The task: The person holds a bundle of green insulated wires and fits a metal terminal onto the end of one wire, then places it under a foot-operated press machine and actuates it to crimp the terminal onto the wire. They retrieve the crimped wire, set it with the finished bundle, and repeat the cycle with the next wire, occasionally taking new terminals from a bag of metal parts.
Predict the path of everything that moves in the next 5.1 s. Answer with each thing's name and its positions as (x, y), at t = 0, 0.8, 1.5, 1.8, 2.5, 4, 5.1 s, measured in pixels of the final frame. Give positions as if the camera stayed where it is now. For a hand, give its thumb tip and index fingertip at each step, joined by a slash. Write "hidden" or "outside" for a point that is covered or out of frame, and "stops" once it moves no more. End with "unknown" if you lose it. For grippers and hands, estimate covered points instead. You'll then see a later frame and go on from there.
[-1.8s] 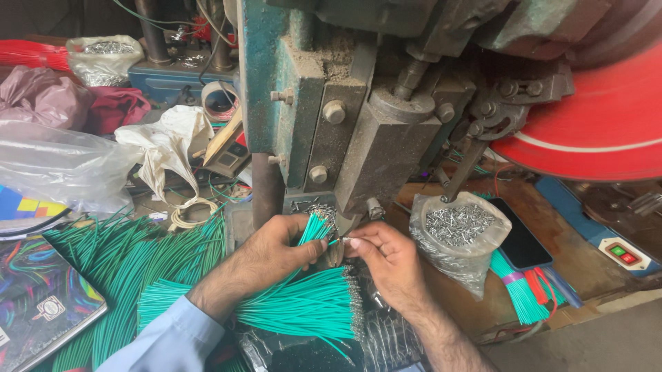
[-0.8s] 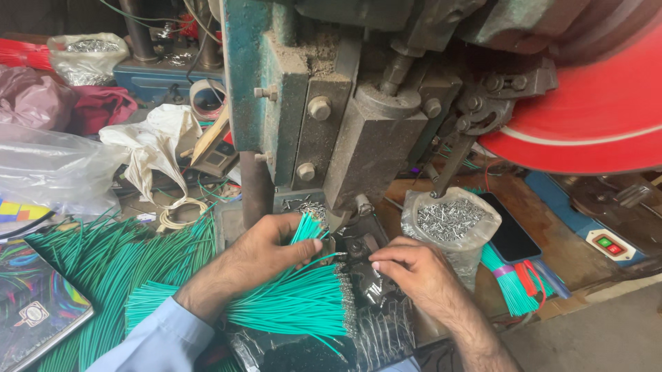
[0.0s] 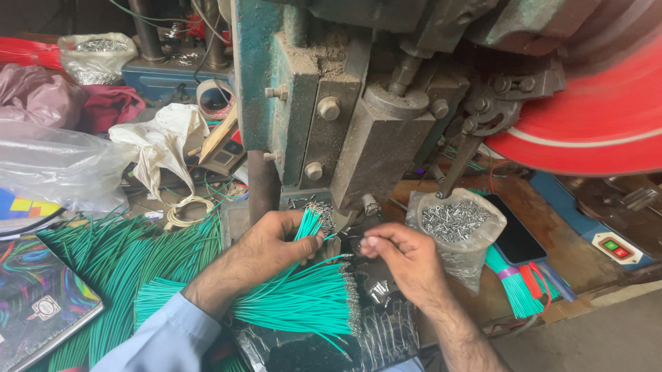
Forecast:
green wire with terminal: hidden hidden hidden (330, 238) (330, 256) hidden hidden
left hand: (322, 243)/(319, 247) (321, 243)/(319, 246) (323, 246)/(319, 252) (320, 244)/(320, 249) (319, 242)/(319, 248) (326, 261)/(319, 253) (320, 243)/(321, 246)
right hand: (372, 241)/(364, 234) (349, 245)/(342, 237) (372, 246)/(366, 240) (349, 238)/(345, 232) (362, 260)/(354, 254) (366, 259)/(358, 253) (344, 241)/(339, 236)

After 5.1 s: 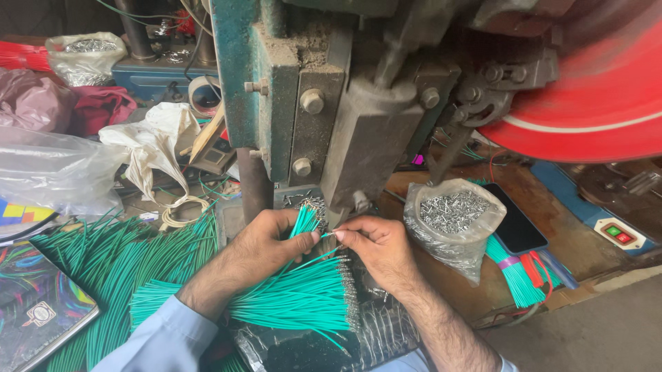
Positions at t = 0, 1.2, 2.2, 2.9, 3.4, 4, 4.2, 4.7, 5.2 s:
right hand: (342, 236)/(338, 231) (345, 232)/(340, 228) (376, 283)/(379, 279) (342, 233)/(336, 227) (343, 242)/(337, 235) (373, 254)/(368, 247) (385, 268)/(383, 258) (387, 264)/(384, 260) (344, 233)/(337, 229)

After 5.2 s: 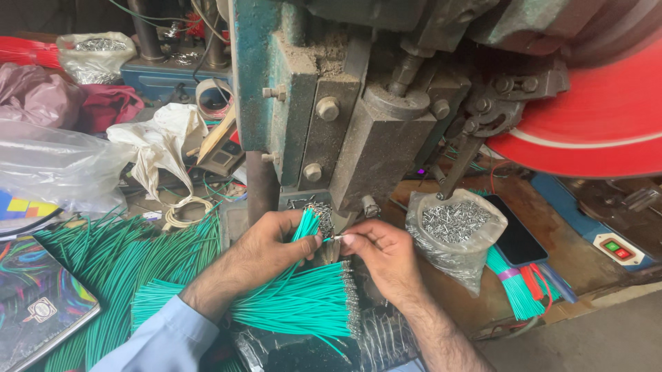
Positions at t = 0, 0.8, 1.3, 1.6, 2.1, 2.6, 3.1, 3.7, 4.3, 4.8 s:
bundle of green wires: (307, 226) (308, 228) (307, 229) (309, 228) (307, 227) (312, 238) (317, 261) (310, 232) stops
green wire with terminal: (329, 240) (330, 258) (330, 258) (330, 258) (330, 258) hidden hidden hidden hidden hidden
left hand: (319, 243)/(319, 248) (321, 244)/(320, 251) (323, 248)/(319, 247) (320, 245)/(321, 248) (320, 245)/(318, 250) (324, 262)/(317, 257) (324, 281)/(322, 266) (325, 249)/(323, 260) (326, 255)/(323, 258) (323, 251)/(321, 251)
right hand: (346, 240)/(340, 235) (383, 276)/(374, 269) (374, 255)/(364, 247) (354, 240)/(350, 233) (342, 242)/(337, 237) (435, 228)/(432, 219) (465, 217)/(464, 211) (398, 284)/(387, 278) (369, 285)/(374, 275) (373, 259)/(368, 252)

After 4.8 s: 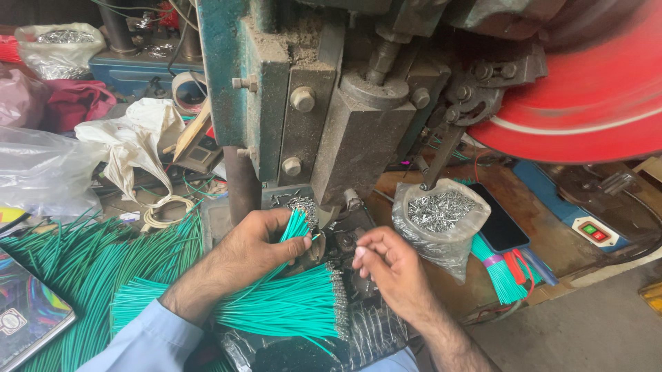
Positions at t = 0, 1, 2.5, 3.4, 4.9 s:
right hand: (360, 251)/(355, 245) (336, 241)/(329, 233) (346, 246)/(339, 239) (335, 231)/(330, 227) (334, 232)/(328, 226)

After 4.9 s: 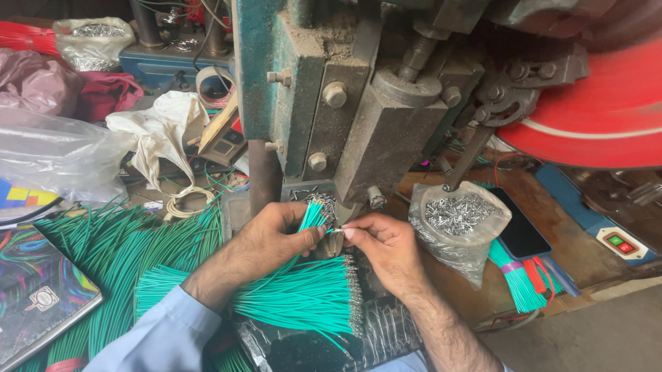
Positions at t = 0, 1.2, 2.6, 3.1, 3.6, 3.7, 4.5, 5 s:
green wire with terminal: hidden hidden hidden (333, 233) (330, 233) (333, 248) hidden hidden
right hand: (349, 232)/(344, 225) (463, 212)/(457, 205) (378, 237)/(371, 232) (349, 233)/(344, 228) (350, 239)/(343, 230) (364, 246)/(355, 240) (356, 232)/(351, 226) (348, 236)/(342, 231)

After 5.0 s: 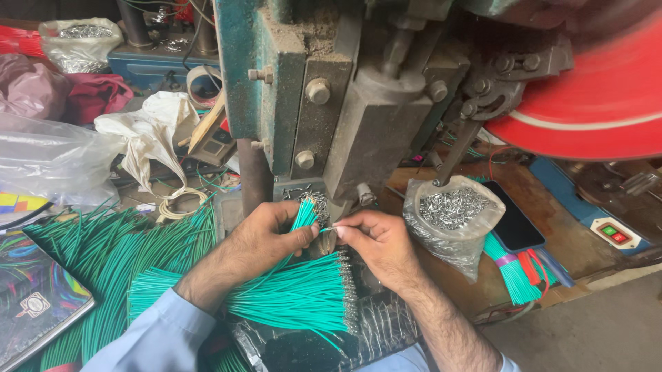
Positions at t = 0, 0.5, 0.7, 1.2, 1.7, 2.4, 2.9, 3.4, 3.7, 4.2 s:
bundle of green wires: (304, 216) (306, 219) (305, 215) (307, 218) (308, 226) (307, 218) (308, 216) (317, 210) (322, 201) (327, 205)
green wire with terminal: (326, 229) (328, 253) (328, 253) hidden hidden hidden hidden hidden hidden hidden
green wire with terminal: hidden hidden hidden (327, 229) (334, 247) hidden hidden hidden hidden hidden
green wire with terminal: hidden hidden hidden hidden hidden (326, 229) (327, 228) (339, 219) (351, 201) hidden
left hand: (317, 234)/(316, 238) (321, 238)/(318, 242) (317, 232)/(317, 236) (317, 232)/(318, 236) (323, 248)/(317, 241) (315, 234)/(320, 232) (314, 233)/(315, 233) (322, 227)/(325, 223) (328, 216)/(330, 206) (335, 232)/(337, 211)
right hand: (342, 232)/(336, 227) (381, 276)/(380, 269) (372, 240)/(365, 232) (346, 230)/(340, 225) (370, 251)/(360, 247) (351, 230)/(345, 219) (342, 230)/(338, 228) (360, 223)/(354, 215) (358, 182)/(356, 177) (361, 193)/(360, 188)

